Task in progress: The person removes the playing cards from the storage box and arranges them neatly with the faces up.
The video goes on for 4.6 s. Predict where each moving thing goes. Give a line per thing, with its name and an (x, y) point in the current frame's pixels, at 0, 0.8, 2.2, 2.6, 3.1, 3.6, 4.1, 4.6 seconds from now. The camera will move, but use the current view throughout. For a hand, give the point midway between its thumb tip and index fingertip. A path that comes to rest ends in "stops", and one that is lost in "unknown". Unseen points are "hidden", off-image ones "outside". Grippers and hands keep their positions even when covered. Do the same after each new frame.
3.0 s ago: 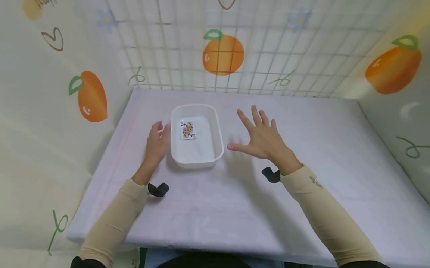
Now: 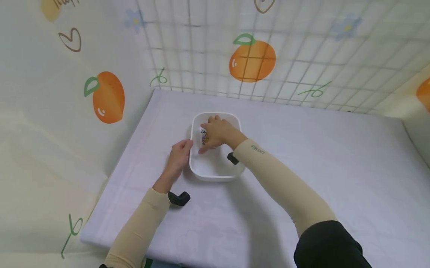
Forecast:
queen of spades playing card: (205, 138) (205, 138) (205, 138) (205, 137) (212, 132) (229, 127) (246, 126) (260, 132)
right hand: (214, 138) (215, 140) (216, 140) (217, 139) (224, 135) (240, 131) (258, 131) (271, 136)

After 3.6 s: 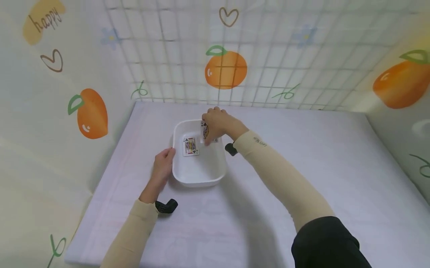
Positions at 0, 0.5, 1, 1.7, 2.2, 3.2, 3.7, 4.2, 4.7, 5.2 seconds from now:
queen of spades playing card: (208, 132) (224, 130) (238, 135) (236, 145) (233, 149) stops
right hand: (218, 134) (234, 133) (247, 137) (246, 146) (242, 150) (242, 151) (241, 146) (241, 141) (245, 136) (243, 133)

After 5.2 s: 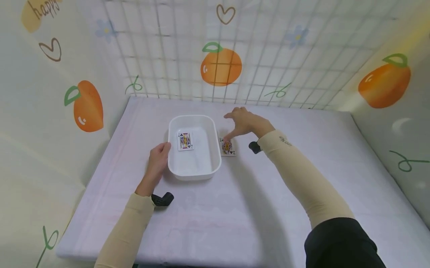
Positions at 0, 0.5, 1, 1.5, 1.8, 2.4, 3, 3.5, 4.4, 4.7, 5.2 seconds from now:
right hand: (237, 129) (229, 127) (218, 127) (208, 129) (199, 132) (191, 138) (191, 141) (192, 142) stops

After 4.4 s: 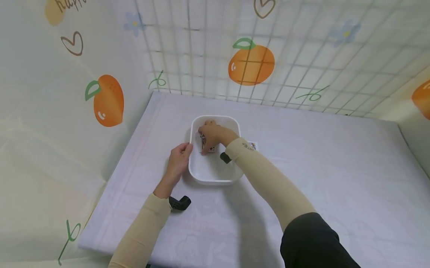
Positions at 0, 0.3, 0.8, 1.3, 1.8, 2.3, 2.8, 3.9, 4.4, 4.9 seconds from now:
king of spades playing card: (204, 141) (205, 140) (206, 139) (212, 135) (232, 127) (263, 130) (272, 136) (273, 150) (272, 152) (273, 154)
right hand: (214, 142) (215, 142) (216, 141) (222, 138) (241, 129) (271, 132) (279, 137) (280, 152) (279, 154) (278, 155)

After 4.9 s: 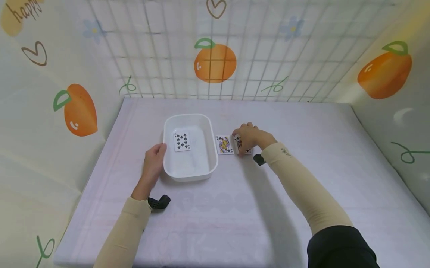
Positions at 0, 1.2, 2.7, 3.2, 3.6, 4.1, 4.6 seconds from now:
right hand: (249, 146) (241, 134) (221, 127) (210, 130) (203, 131) (193, 135) (190, 138)

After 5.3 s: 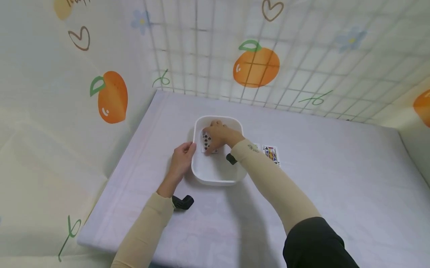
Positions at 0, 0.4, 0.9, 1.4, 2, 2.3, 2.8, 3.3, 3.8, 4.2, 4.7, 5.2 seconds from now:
ten of spades playing card: (208, 142) (208, 142) (208, 141) (209, 140) (213, 138) (214, 137) (221, 135) (231, 135) (241, 134) (249, 134) (262, 136) (277, 142)
right hand: (218, 142) (218, 142) (217, 142) (218, 141) (223, 139) (225, 138) (232, 137) (242, 137) (252, 138) (260, 139) (273, 140) (287, 147)

